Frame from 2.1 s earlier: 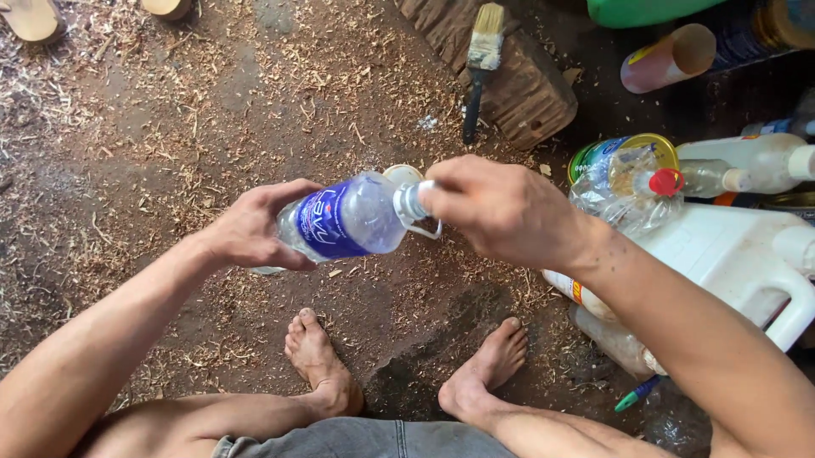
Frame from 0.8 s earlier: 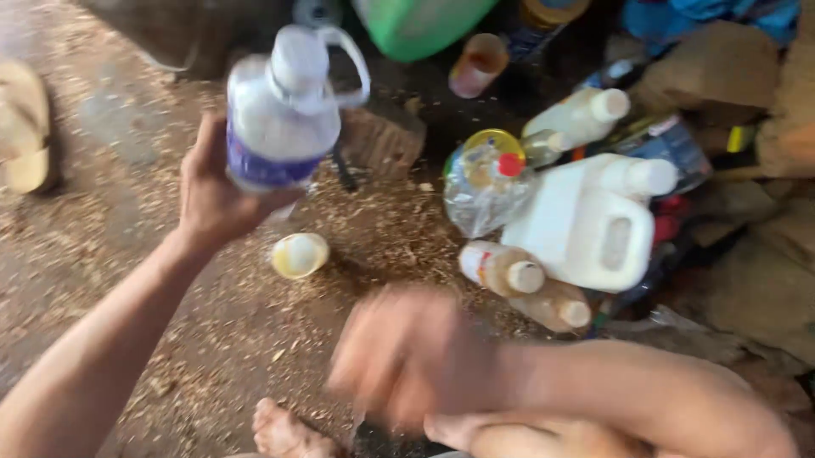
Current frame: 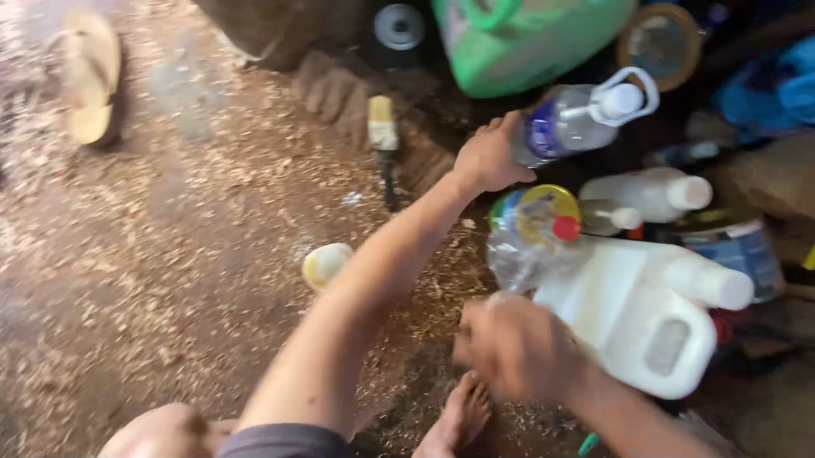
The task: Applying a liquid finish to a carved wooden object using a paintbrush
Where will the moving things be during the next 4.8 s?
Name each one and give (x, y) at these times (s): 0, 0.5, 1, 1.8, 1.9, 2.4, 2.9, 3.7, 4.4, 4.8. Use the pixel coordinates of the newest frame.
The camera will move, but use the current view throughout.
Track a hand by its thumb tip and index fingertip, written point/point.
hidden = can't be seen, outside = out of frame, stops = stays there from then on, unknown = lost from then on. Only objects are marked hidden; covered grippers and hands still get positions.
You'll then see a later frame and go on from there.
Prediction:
clear plastic bottle with blue label: (573, 121) (537, 124) (537, 124) (537, 124) (537, 124) (537, 124) hidden hidden hidden hidden
paintbrush with black handle: (385, 149) (379, 150) (303, 140) hidden hidden hidden hidden hidden hidden hidden
left hand: (531, 181)/(521, 122) (289, 293)/(302, 239) (342, 291)/(301, 246) unknown
right hand: (463, 343)/(470, 327) (403, 206)/(391, 199) (408, 179)/(403, 165) unknown

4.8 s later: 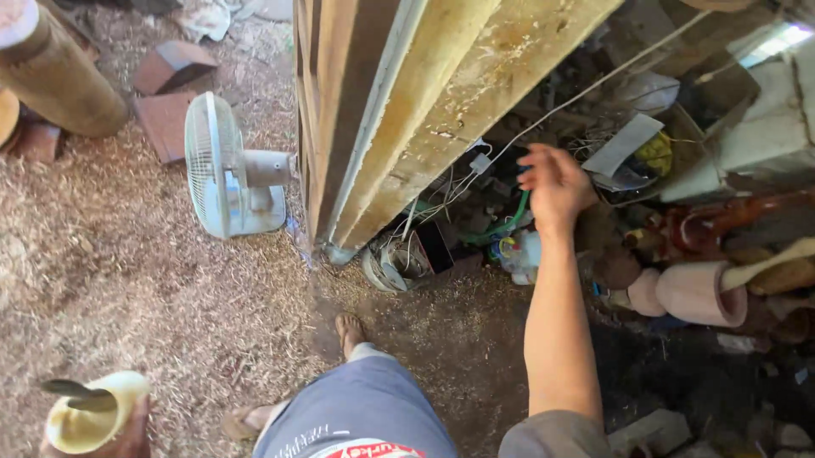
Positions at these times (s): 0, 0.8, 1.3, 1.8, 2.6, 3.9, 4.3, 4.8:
small plastic cup of finish: (94, 413) (193, 412) (226, 391) (216, 423) (230, 425) (248, 434) (260, 422) (257, 415)
paintbrush with black handle: (81, 396) (173, 399) (210, 373) (195, 405) (210, 409) (224, 419) (239, 406) (243, 395)
fan power cord with plug: hidden (469, 183) (489, 183) (494, 183) (443, 227) (430, 206) (453, 209) (503, 268)
left hand: (137, 394)/(93, 399) (228, 394)/(168, 433) (258, 382)/(199, 411) (251, 409)/(186, 430) (262, 413)/(200, 437) (283, 418)/(223, 438) (293, 409)/(232, 421) (291, 408)/(234, 409)
right hand: (538, 159)/(529, 155) (478, 192)/(469, 190) (496, 185)/(496, 187) (498, 180)/(498, 177) (438, 227)/(437, 220) (432, 193)/(429, 194) (451, 216)/(451, 206) (511, 295)/(511, 299)

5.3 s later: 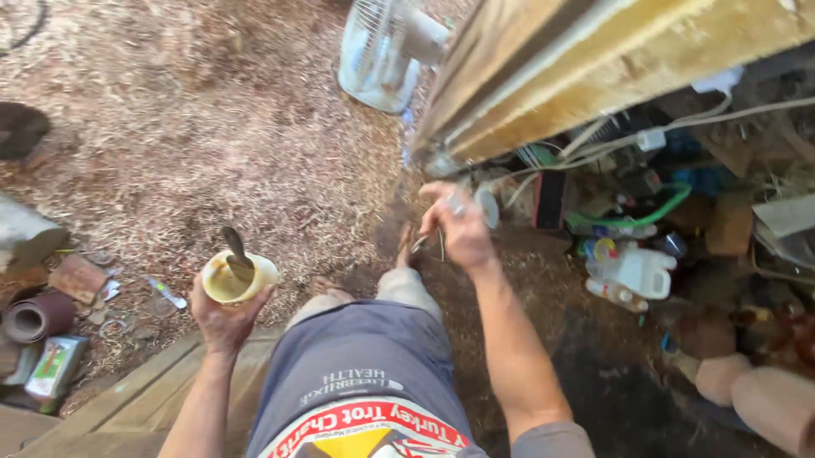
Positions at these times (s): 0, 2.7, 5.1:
small plastic cup of finish: (237, 277) outside hidden
paintbrush with black handle: (237, 254) outside hidden
white electric table fan: (386, 48) outside outside
fan power cord with plug: (455, 206) hidden outside
left hand: (272, 288)/(221, 267) outside unknown

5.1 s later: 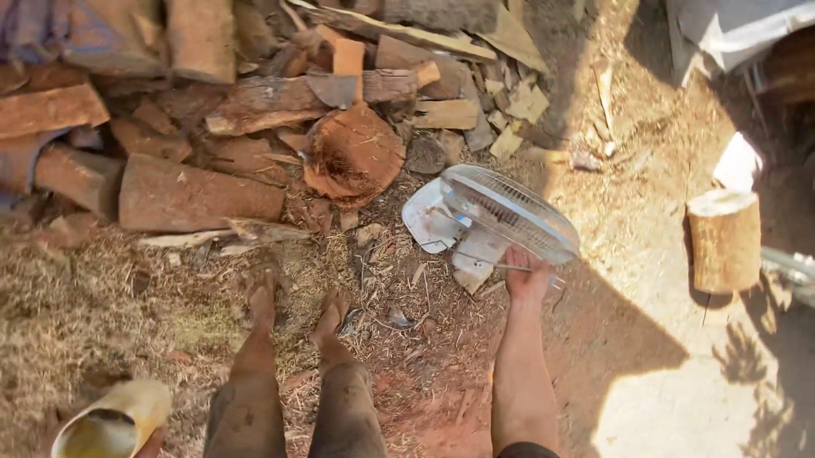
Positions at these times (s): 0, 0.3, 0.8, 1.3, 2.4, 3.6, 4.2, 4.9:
white electric table fan: (490, 226) (492, 200) stops
fan power cord with plug: (555, 281) (423, 286) hidden hidden outside outside outside outside
right hand: (546, 261)/(528, 253) (423, 289)/(425, 264) outside outside outside outside outside outside

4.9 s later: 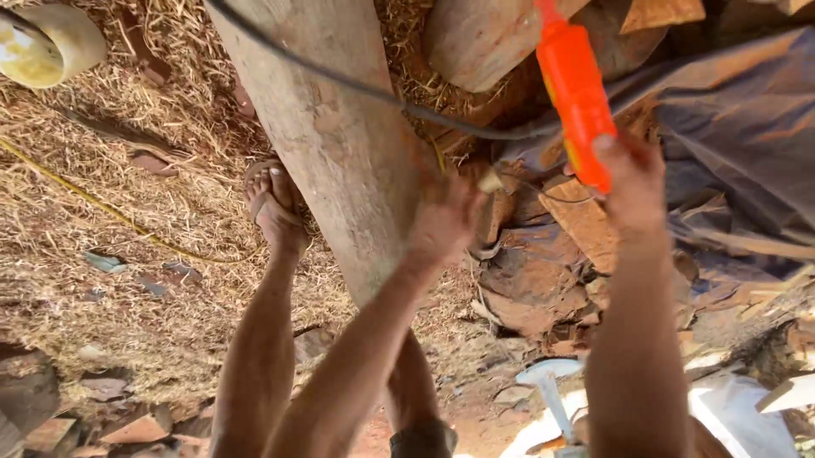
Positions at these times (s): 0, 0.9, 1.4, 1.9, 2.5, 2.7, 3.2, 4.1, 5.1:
small plastic cup of finish: (48, 46) (48, 46) (48, 46) hidden hidden hidden hidden (64, 42) outside
paintbrush with black handle: (25, 25) hidden hidden hidden hidden hidden hidden (33, 2) outside
fan power cord with plug: (489, 182) (529, 293) (453, 293) (430, 304) (381, 267) (382, 260) (410, 240) hidden hidden
orange power strip: (577, 102) (547, 200) (413, 261) (378, 224) (365, 219) (369, 210) (399, 196) (446, 122) (446, 122)
left hand: (488, 190)/(484, 197) (323, 323)/(298, 289) (357, 196)/(414, 198) (380, 164)/(352, 173) (354, 155)/(333, 175) (350, 153)/(330, 172) (388, 146)/(366, 146) (122, 56)/(12, 33) unknown
right hand: (583, 135)/(579, 139) (602, 215)/(535, 230) (468, 279)/(443, 279) (440, 315)/(437, 310) (387, 269)/(386, 272) (385, 267)/(384, 269) (403, 228)/(415, 230) (463, 233)/(457, 231) outside

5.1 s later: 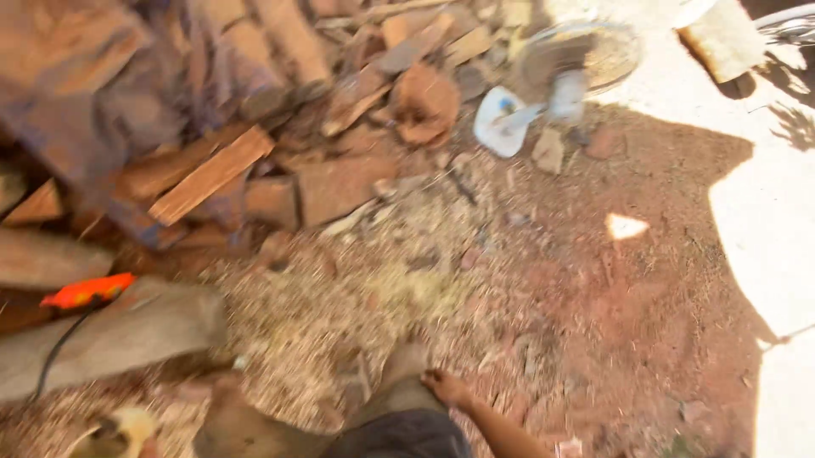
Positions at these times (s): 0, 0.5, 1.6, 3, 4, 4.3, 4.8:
small plastic cup of finish: (200, 366) (366, 272) (575, 45) (634, 30) outside outside outside
paintbrush with black handle: (202, 360) (380, 266) (605, 22) (651, 20) outside outside outside
white electric table fan: (558, 83) (558, 83) (508, 98) (483, 104) (448, 116) stops
right hand: (417, 374)/(423, 370) (634, 286)/(608, 294) (616, 10)/(592, 47) (585, 59)/(575, 77) outside outside outside

